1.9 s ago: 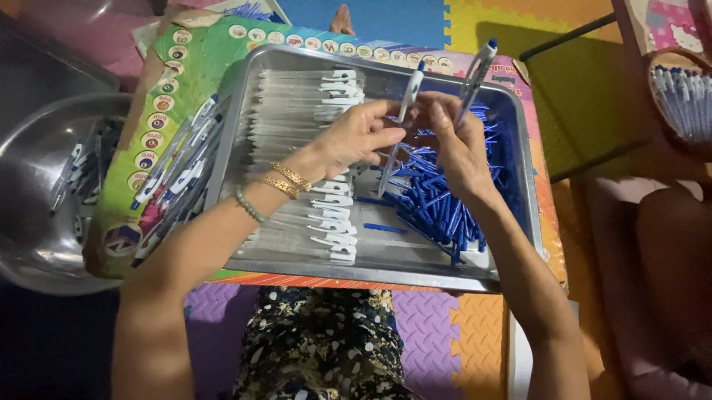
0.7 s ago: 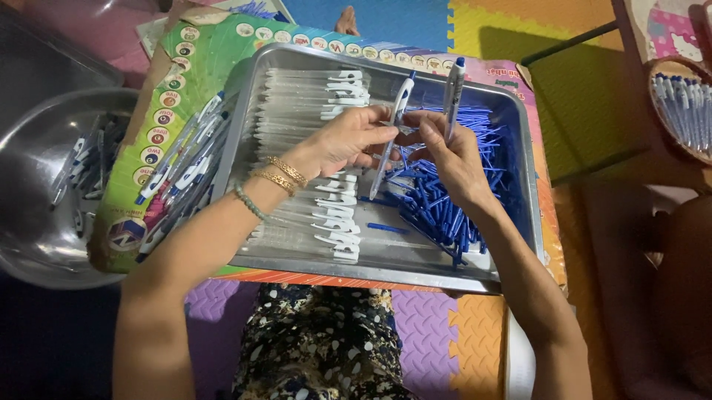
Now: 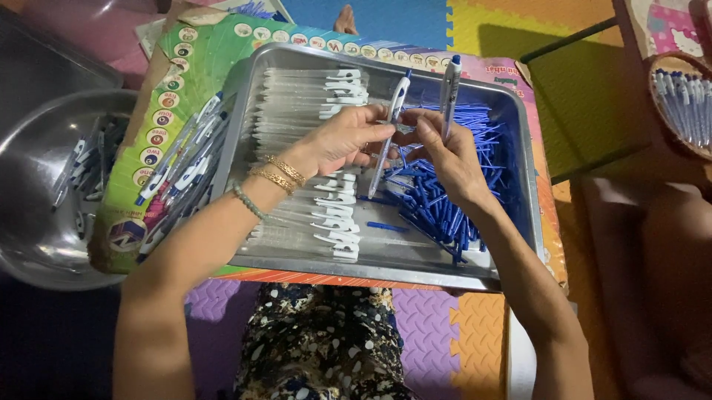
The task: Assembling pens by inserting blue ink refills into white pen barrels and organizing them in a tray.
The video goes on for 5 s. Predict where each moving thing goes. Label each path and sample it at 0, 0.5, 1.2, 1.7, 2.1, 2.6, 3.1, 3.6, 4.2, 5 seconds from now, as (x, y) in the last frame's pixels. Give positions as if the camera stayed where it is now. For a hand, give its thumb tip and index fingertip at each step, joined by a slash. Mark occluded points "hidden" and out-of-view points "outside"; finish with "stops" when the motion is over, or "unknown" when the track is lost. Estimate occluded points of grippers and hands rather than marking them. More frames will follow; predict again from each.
clear pen with white clip and blue button: (449, 99) (450, 98) (505, 126) (484, 125) (479, 123) (475, 122) (464, 145) (439, 174) (489, 96) (610, 101)
clear pen barrel with white clip: (389, 133) (389, 134) (385, 129) (391, 135) (391, 144) (388, 146) (384, 151) (382, 150) (384, 153) (358, 138)
left hand: (394, 128)/(397, 122) (395, 128)/(399, 122) (390, 132)/(401, 110) (394, 146)/(402, 118) (397, 155)/(403, 115) (400, 148)/(404, 126) (401, 149)/(401, 130) (402, 150)/(401, 135) (400, 158)/(407, 154) (379, 151)/(397, 135)
right hand: (423, 121)/(406, 112) (424, 120)/(407, 110) (466, 101)/(444, 126) (424, 117)/(432, 119) (420, 118)/(426, 122) (424, 119)/(426, 127) (403, 134)/(407, 135) (395, 144)/(402, 141) (435, 115)/(431, 117) (589, 92)/(570, 101)

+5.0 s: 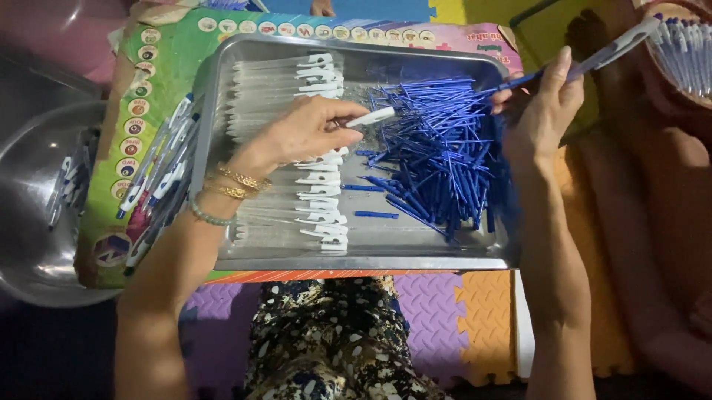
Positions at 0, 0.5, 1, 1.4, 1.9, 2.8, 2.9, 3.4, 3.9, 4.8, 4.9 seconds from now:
clear pen with white clip and blue button: (593, 62) (551, 68) (560, 80) (475, 82) (497, 57) (470, 66) (468, 64) (460, 67) stops
clear pen barrel with white clip: (334, 129) (348, 134) (335, 126) (339, 132) (319, 99) (282, 70) (281, 70) hidden hidden hidden hidden
blue pen insert: (512, 84) (485, 95) (508, 106) hidden hidden hidden hidden hidden hidden hidden hidden
left hand: (355, 140)/(373, 121) (384, 147)/(383, 140) (364, 133)/(353, 136) (370, 140)/(350, 146) (342, 92)/(343, 77) (289, 81)/(311, 70) (296, 93)/(315, 80) (314, 92)/(314, 69) (316, 88)/(305, 62) (175, 130)/(172, 121) (177, 141)/(169, 121)
right hand: (569, 55)/(552, 67) (528, 65)/(510, 69) (533, 83)/(523, 96) (451, 110)/(440, 99) (461, 76)/(457, 72) (451, 87)/(453, 81) stops

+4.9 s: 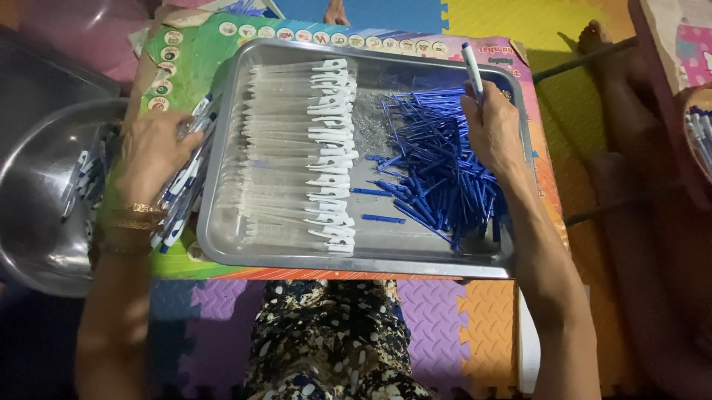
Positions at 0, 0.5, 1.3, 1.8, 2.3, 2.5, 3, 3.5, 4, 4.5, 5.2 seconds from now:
clear pen with white clip and blue button: (475, 80) (477, 78) (498, 62) (502, 61) (513, 56) (515, 89) (487, 109) (477, 118) (491, 147) (473, 62) (510, 102)
clear pen barrel with white clip: (180, 131) (179, 108) (396, 115) (421, 125) (401, 146) (392, 139) (388, 136) (383, 143) (381, 143) (384, 159) (390, 128)
left hand: (196, 138)/(189, 119) (166, 121)/(164, 125) (351, 148)/(356, 146) (379, 177)/(390, 147) (401, 153)/(418, 134) (395, 143)/(407, 126) (395, 142)/(400, 114) (392, 143)/(397, 117) (394, 142)/(397, 124) (393, 163)/(409, 129) (403, 127)/(410, 127)
right hand: (465, 102)/(470, 89) (465, 102)/(467, 91) (478, 64)/(474, 38) (469, 68)/(473, 43) (480, 75)/(449, 74) (526, 82)/(480, 93) (424, 111)/(436, 107) (414, 116)/(418, 114) (409, 122)/(412, 115) (445, 83)/(429, 110) (480, 127)/(464, 130)

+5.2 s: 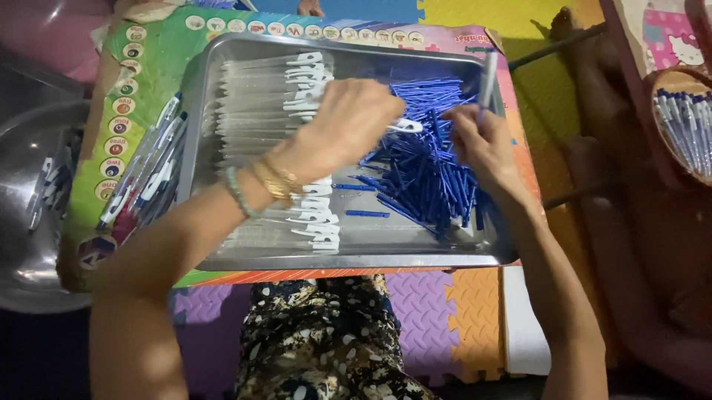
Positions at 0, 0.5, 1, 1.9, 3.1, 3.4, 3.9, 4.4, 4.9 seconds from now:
clear pen with white clip and blue button: (486, 89) (483, 80) (476, 89) (469, 76) (445, 53) (376, 109) (408, 92) (432, 74) (414, 99)
clear pen barrel with white clip: (367, 120) (370, 70) (315, 61) hidden hidden hidden hidden hidden hidden
clear pen barrel with white clip: hidden hidden hidden hidden (106, 150) (191, 122) (371, 61) (343, 92) (374, 138)
left hand: (381, 118)/(388, 118) (384, 56)/(376, 63) (308, 44)/(329, 47) (254, 48)/(255, 23) (119, 97)/(109, 79) (229, 2)/outside (386, 78)/(379, 48) (354, 97)/(351, 67) (371, 149)/(375, 142)
right hand: (458, 115)/(442, 119) (451, 105)/(447, 112) (457, 103)/(456, 101) (459, 93)/(458, 85) (417, 75)/(407, 77) (342, 138)/(325, 116) (375, 114)/(369, 133) (404, 88)/(405, 110) (389, 113)/(388, 117)

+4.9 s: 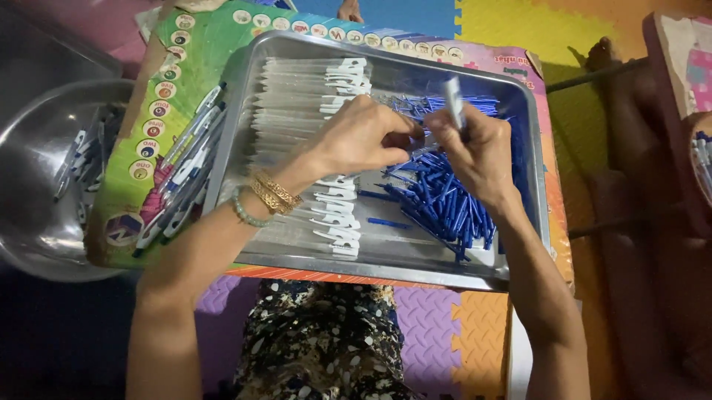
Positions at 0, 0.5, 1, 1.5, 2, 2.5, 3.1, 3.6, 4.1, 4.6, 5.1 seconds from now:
clear pen with white clip and blue button: (456, 111) (515, 108) (505, 118) (496, 124) (542, 80) (573, 59) (513, 100) (480, 89) (474, 93) (481, 87) (495, 86)
clear pen barrel with white clip: (409, 144) (403, 129) (404, 130) (398, 137) (392, 146) (398, 169) (397, 122) (396, 69) (329, 93) hidden hidden
blue pen insert: hidden hidden hidden hidden (431, 97) (503, 84) hidden hidden hidden hidden hidden
left hand: (405, 155)/(409, 148) (410, 131)/(422, 107) (408, 137)/(419, 106) (405, 139)/(415, 113) (404, 148)/(417, 131) (403, 178)/(435, 138) (423, 113)/(410, 121) (403, 51)/(396, 60) (324, 79)/(345, 76) (348, 125)/(359, 98) (212, 68)/(220, 47)
right hand: (429, 121)/(427, 126) (463, 100)/(482, 96) (440, 110)/(452, 110) (431, 114)/(440, 112) (489, 88)/(475, 77) (547, 54)/(534, 70) (488, 129)/(467, 125) (457, 116)/(454, 121) (463, 119)/(464, 114) (459, 117)/(461, 116) (489, 104)/(489, 112)

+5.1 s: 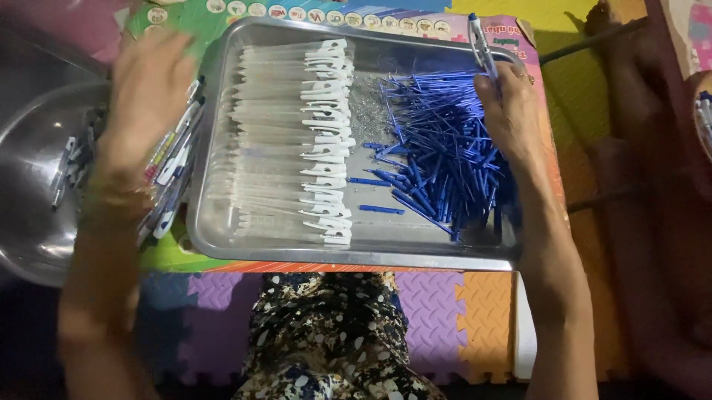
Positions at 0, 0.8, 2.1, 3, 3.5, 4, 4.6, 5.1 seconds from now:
clear pen with white clip and blue button: (486, 58) (488, 59) (482, 47) (488, 92) (479, 101) (416, 176) (487, 63) (494, 44)
clear pen barrel with white clip: hidden (171, 126) (397, 148) (383, 121) (382, 124) (379, 133) (383, 143) (387, 154)
left hand: (186, 60)/(192, 36) (189, 126)/(174, 125) (406, 144)/(420, 127) (385, 123)/(394, 104) (392, 128)/(396, 99) (397, 129)/(396, 107) (394, 148)/(406, 131) (398, 156)/(411, 138)
right hand: (480, 78)/(482, 87) (481, 77)/(475, 77) (464, 77)/(439, 90) (410, 98)/(424, 95) (404, 102)/(415, 105) (390, 132)/(383, 135) (435, 92)/(420, 82) (456, 71)/(446, 88)

